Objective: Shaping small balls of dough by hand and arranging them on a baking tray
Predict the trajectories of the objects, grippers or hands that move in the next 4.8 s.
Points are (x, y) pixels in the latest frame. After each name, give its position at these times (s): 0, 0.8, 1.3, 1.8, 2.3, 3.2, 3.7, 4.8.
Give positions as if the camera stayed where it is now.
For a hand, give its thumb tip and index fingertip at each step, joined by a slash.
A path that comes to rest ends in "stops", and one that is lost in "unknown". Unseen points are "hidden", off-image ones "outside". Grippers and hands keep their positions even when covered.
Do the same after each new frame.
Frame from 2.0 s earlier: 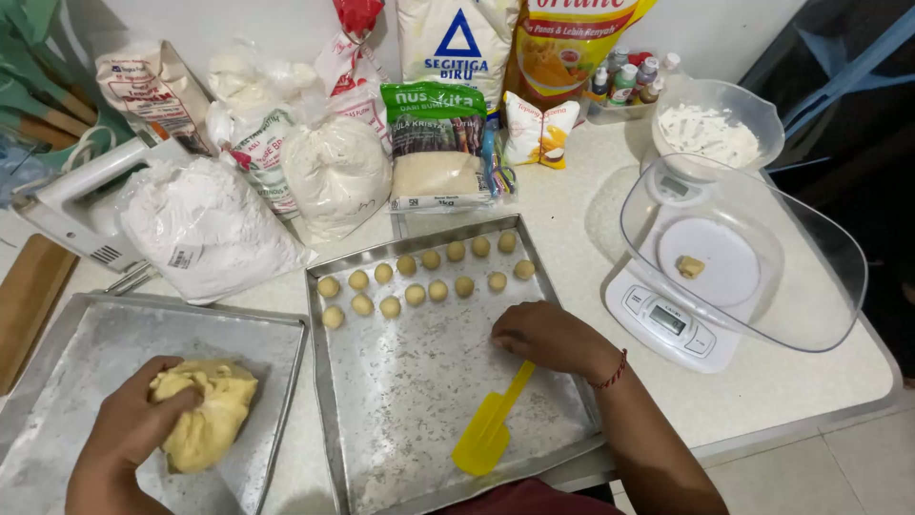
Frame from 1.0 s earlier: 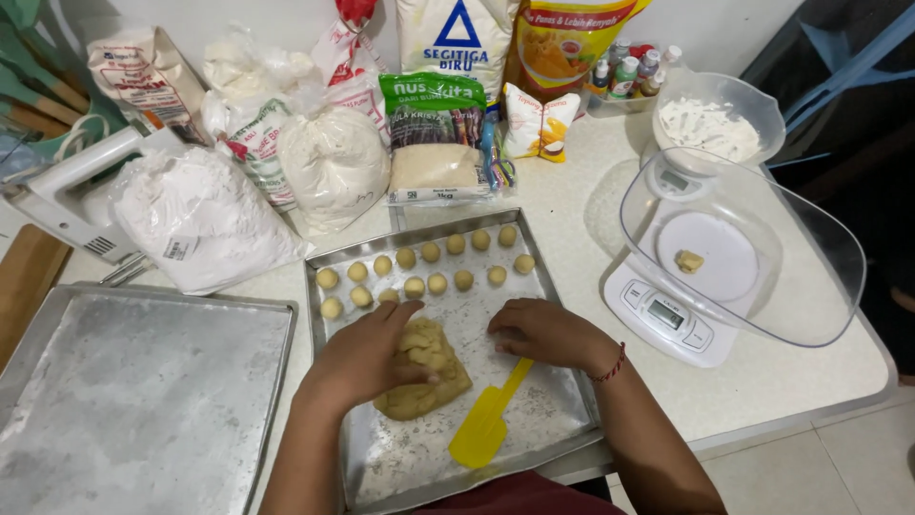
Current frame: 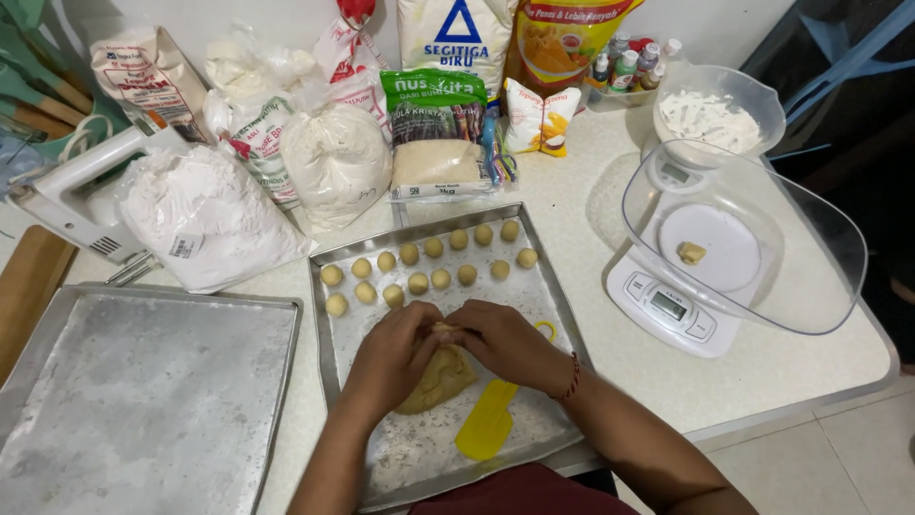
small piece of dough: (691, 253) (691, 253) (691, 253) (691, 253) (691, 253) (691, 253) (691, 253) (538, 251)
left hand: (440, 340)/(440, 324) (451, 333)/(454, 331) (439, 336)/(446, 336) (421, 338)/(418, 338) (436, 359)/(426, 354) (503, 330)/(491, 280) (493, 326)/(471, 269) (458, 289)/(444, 252)
right hand: (451, 334)/(444, 328) (458, 334)/(448, 330) (567, 266)/(569, 249) (718, 251)/(695, 247) (722, 240)/(724, 226) (485, 399)/(493, 391) (694, 226)/(680, 221) (544, 262)/(540, 236)

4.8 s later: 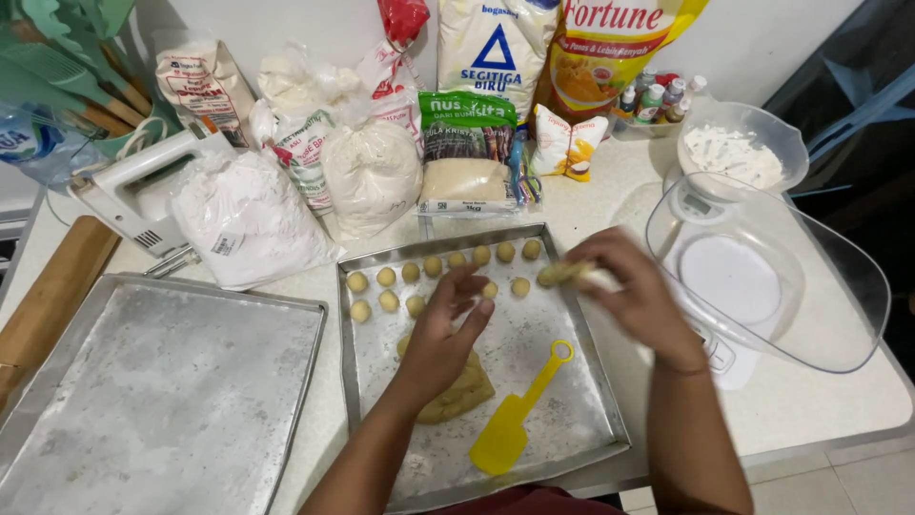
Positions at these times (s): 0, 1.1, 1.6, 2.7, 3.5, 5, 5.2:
small piece of dough: (566, 272) (476, 311) (489, 318) (483, 319) (469, 315) (478, 313) (481, 321)
left hand: (491, 302)/(477, 266) (487, 303)/(493, 297) (477, 295)/(494, 290) (472, 299)/(489, 287) (480, 305)/(478, 272) (482, 313)/(495, 290) (488, 320)/(480, 267)
right hand: (574, 282)/(571, 258) (475, 326)/(480, 302) (484, 316)/(479, 305) (475, 329)/(480, 314) (485, 325)/(492, 298) (483, 329)/(497, 305) (478, 340)/(473, 306)

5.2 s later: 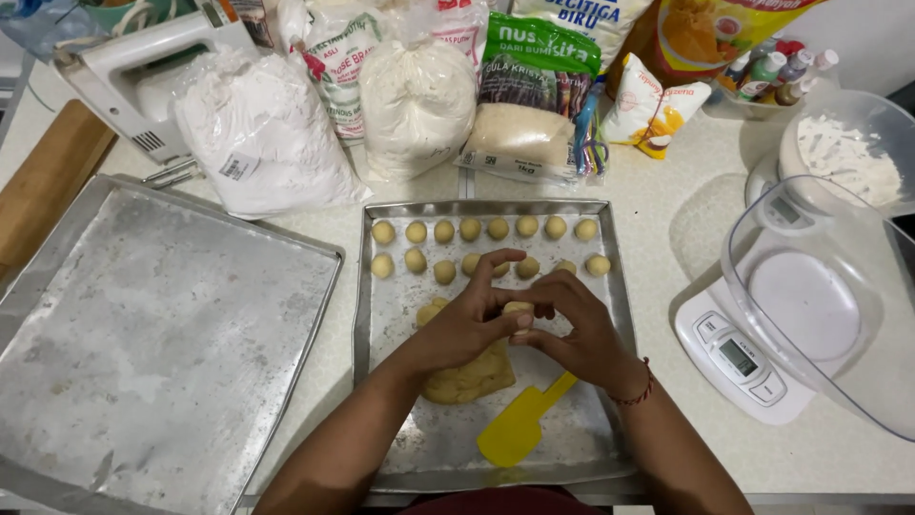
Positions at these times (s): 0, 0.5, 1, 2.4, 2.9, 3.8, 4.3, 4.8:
small piece of dough: (518, 310) (525, 293) (523, 315) (519, 301) (525, 310) (506, 309) (518, 317) (527, 302)
left hand: (531, 317)/(531, 253) (513, 281)/(530, 305) (516, 290)/(528, 315) (530, 300)/(541, 305) (537, 311)/(546, 326) (530, 312)/(539, 317) (542, 316)/(538, 331) (526, 313)/(547, 264)
right hand: (512, 334)/(513, 294) (522, 318)/(549, 274) (521, 316)/(521, 313) (518, 318)/(540, 296) (527, 316)/(534, 316) (514, 323)/(512, 293) (534, 303)/(525, 313) (527, 306)/(543, 316)

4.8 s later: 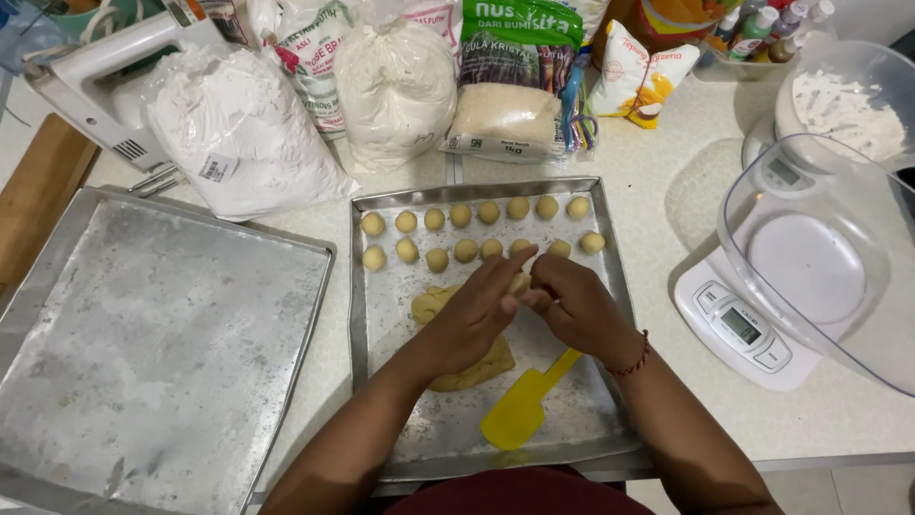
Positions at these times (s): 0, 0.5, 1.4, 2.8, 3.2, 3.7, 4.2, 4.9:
small piece of dough: (519, 285) (523, 284) (510, 302) (502, 303) (513, 288) (508, 293) (512, 294) (507, 286)
left hand: (515, 295)/(537, 245) (513, 277)/(527, 269) (527, 314)/(520, 278) (523, 323)/(522, 260) (522, 297)/(535, 275) (510, 274)/(534, 273) (530, 304)/(526, 255) (516, 279)/(539, 271)
right hand: (520, 288)/(538, 298) (527, 289)/(534, 294) (494, 318)/(538, 306) (501, 323)/(507, 298) (519, 291)/(516, 288) (515, 299)/(505, 286) (511, 303)/(518, 295) (517, 297)/(512, 292)

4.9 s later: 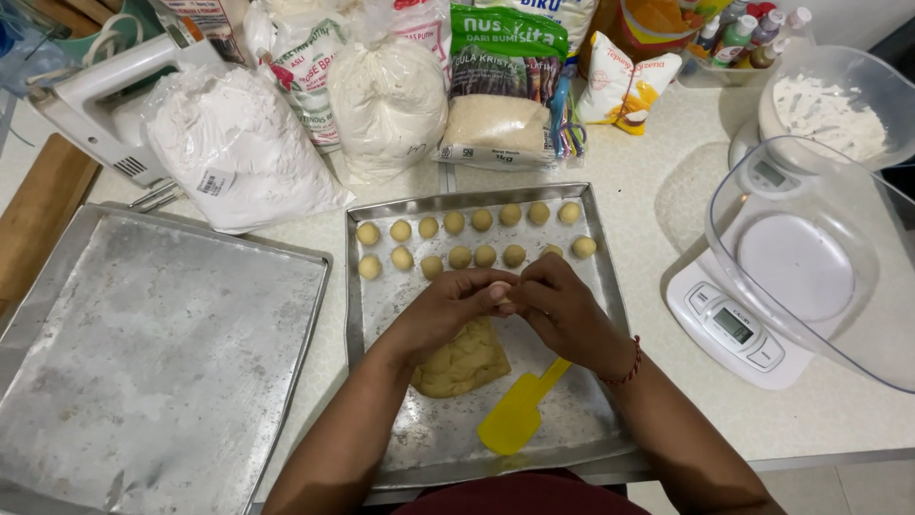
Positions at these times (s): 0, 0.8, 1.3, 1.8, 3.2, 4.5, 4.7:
small piece of dough: (500, 290) (503, 294) (494, 289) (511, 294) (514, 292) stops
left hand: (508, 284)/(531, 275) (511, 293)/(527, 291) (507, 287)/(520, 296) (509, 294)/(521, 261) (514, 286)/(516, 262) (515, 294)/(520, 278) (512, 293)/(520, 288)
right hand: (511, 301)/(506, 297) (511, 304)/(514, 306) (509, 296)/(529, 306) (508, 292)/(534, 300) (519, 278)/(533, 300) (542, 270)/(535, 291) (509, 302)/(532, 295)

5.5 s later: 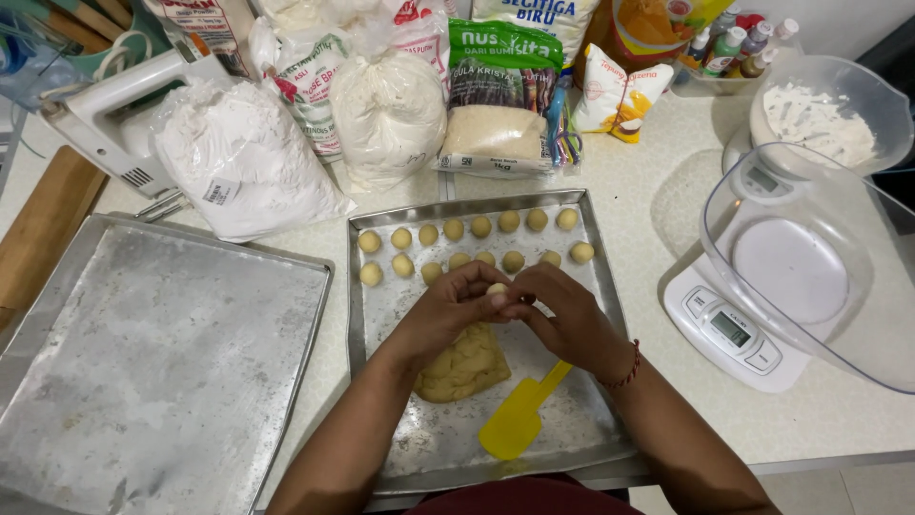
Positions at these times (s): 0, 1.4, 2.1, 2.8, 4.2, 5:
left hand: (508, 295)/(516, 282) (499, 281)/(512, 273) (491, 276)/(504, 267) (502, 291)/(516, 275) (505, 290)/(516, 269) (508, 299)/(508, 270)
right hand: (506, 306)/(503, 297) (516, 285)/(523, 295) (506, 297)/(524, 297) (543, 269)/(546, 301) (516, 279)/(525, 296) (535, 265)/(527, 292)

